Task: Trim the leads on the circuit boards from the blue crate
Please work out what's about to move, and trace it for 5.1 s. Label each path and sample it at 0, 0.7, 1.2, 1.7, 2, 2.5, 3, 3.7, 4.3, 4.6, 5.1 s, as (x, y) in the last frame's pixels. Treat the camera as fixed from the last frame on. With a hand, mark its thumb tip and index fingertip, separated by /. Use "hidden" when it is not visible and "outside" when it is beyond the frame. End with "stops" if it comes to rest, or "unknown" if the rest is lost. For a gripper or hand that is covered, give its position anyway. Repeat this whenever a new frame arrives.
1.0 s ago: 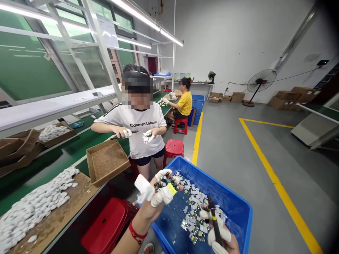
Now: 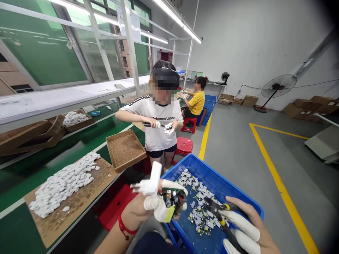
black and yellow cutting pliers: (221, 214) (191, 242) (188, 239) (188, 229) (194, 221) (214, 200) (205, 212) (184, 236) (184, 237) (184, 233) (181, 223)
green circuit board with white plug: (171, 202) (148, 251) (147, 249) (149, 237) (151, 216) (158, 198) (159, 204) (160, 225) (158, 224) (159, 221) (161, 211)
left hand: (155, 204)/(176, 193) (152, 217)/(156, 240) (151, 216)/(155, 236) (158, 203)/outside (152, 192)/(160, 230) (163, 211)/(166, 182) (165, 223)/(166, 187) outside/(180, 205) outside/(178, 199) (170, 248)/(177, 203) (169, 219)/(175, 197)
right hand: (229, 231)/(224, 213) outside outside outside/(195, 252) (204, 238)/(199, 239) (213, 219)/(210, 213) (202, 229)/(196, 208) outside outside outside outside/(189, 253)

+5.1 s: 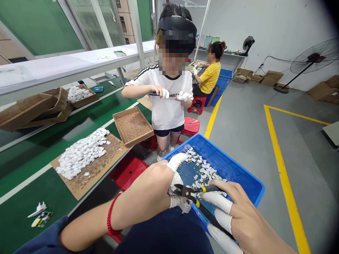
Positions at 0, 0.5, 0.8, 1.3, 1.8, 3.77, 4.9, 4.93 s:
black and yellow cutting pliers: (197, 197) (199, 195) (200, 195) (220, 181) (198, 208) (190, 214) (184, 208) (184, 207)
green circuit board with white plug: (176, 186) (178, 181) (178, 180) (174, 187) (175, 203) hidden (164, 224) (164, 224)
left hand: (185, 194)/(192, 174) (189, 192)/(190, 157) (189, 193)/(190, 155) (188, 201)/(189, 181) (188, 237)/(193, 193) unknown
right hand: (206, 246)/(206, 223) (216, 214)/(210, 222) (220, 207)/(230, 225) (230, 201)/(229, 206) (215, 240)/(199, 200) (206, 236)/(209, 243) (198, 233)/(204, 228) (198, 233)/(203, 229)

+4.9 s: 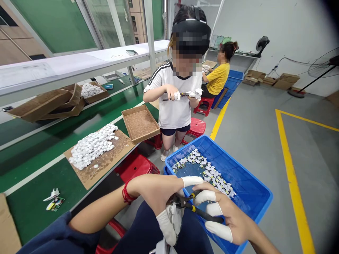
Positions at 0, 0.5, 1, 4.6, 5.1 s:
left hand: outside/(205, 181) (153, 251)/(207, 188) (170, 247)/(198, 179) (186, 163)/(184, 163) (218, 162)/(217, 162)
right hand: (207, 229)/(212, 226) (208, 227)/(209, 228) (201, 222)/(205, 224) unknown

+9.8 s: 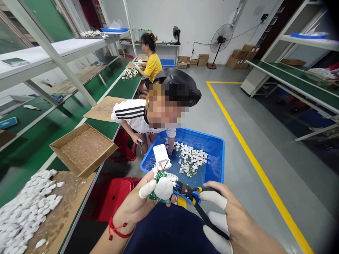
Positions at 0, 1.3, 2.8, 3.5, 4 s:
black and yellow cutting pliers: (195, 195) (194, 193) (204, 159) (220, 181) (217, 191)
green circuit board with white plug: (163, 188) (165, 188) (189, 142) (193, 142) (195, 151)
left hand: (159, 178)/(170, 169) (163, 189)/(173, 171) (184, 144)/(191, 150) (193, 146)/(199, 137) (193, 155)/(208, 138)
right hand: (210, 220)/(207, 227) (205, 211)/(208, 222) (213, 174)/(210, 173) (212, 192)/(208, 194) (227, 215)/(220, 183)

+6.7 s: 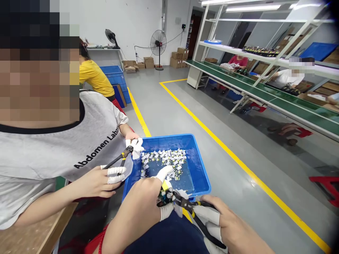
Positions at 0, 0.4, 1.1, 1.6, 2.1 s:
black and yellow cutting pliers: (194, 210) (193, 207) (195, 203) (185, 197) (186, 200)
green circuit board with white plug: (166, 194) (167, 192) (170, 190) (168, 181) (163, 178)
left hand: (169, 194)/(167, 174) (170, 198)/(169, 186) (171, 192)/(171, 179) (171, 183)/(163, 161) (169, 180)/(156, 160)
right hand: (207, 230)/(197, 226) (202, 242)/(199, 236) (206, 223)/(201, 221) (190, 217)/(183, 211) (193, 234)/(181, 228)

